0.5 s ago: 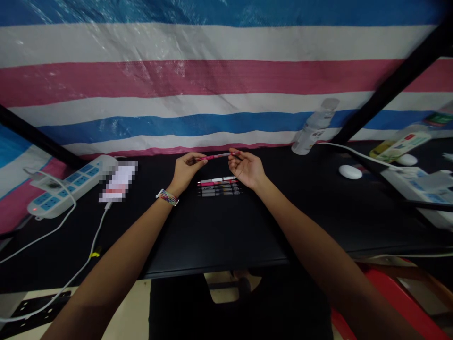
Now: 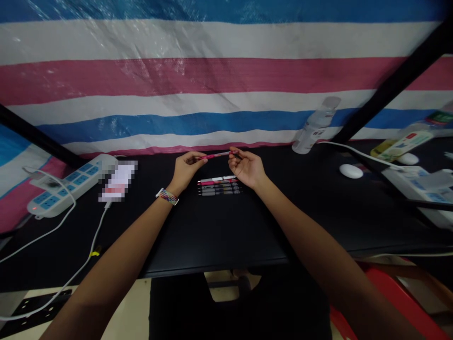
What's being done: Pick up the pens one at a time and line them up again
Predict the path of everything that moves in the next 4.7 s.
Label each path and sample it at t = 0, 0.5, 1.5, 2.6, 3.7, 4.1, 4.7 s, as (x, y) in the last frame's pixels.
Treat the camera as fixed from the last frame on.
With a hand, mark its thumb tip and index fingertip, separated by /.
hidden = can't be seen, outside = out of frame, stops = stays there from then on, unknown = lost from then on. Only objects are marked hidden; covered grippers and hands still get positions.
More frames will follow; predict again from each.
pink pen: (217, 155) (217, 155) (219, 154) (218, 155) (218, 163) (218, 172) (219, 175)
left hand: (208, 160)/(205, 156) (209, 160)/(206, 156) (210, 161)/(207, 157) (210, 161)/(207, 157) (212, 165)/(213, 164) (212, 172)/(214, 173) (211, 172)/(213, 174)
right hand: (237, 151)/(233, 147) (237, 151)/(233, 147) (239, 147)/(233, 146) (238, 150)/(235, 147) (230, 161)/(227, 160) (227, 172)/(225, 173) (228, 171)/(224, 172)

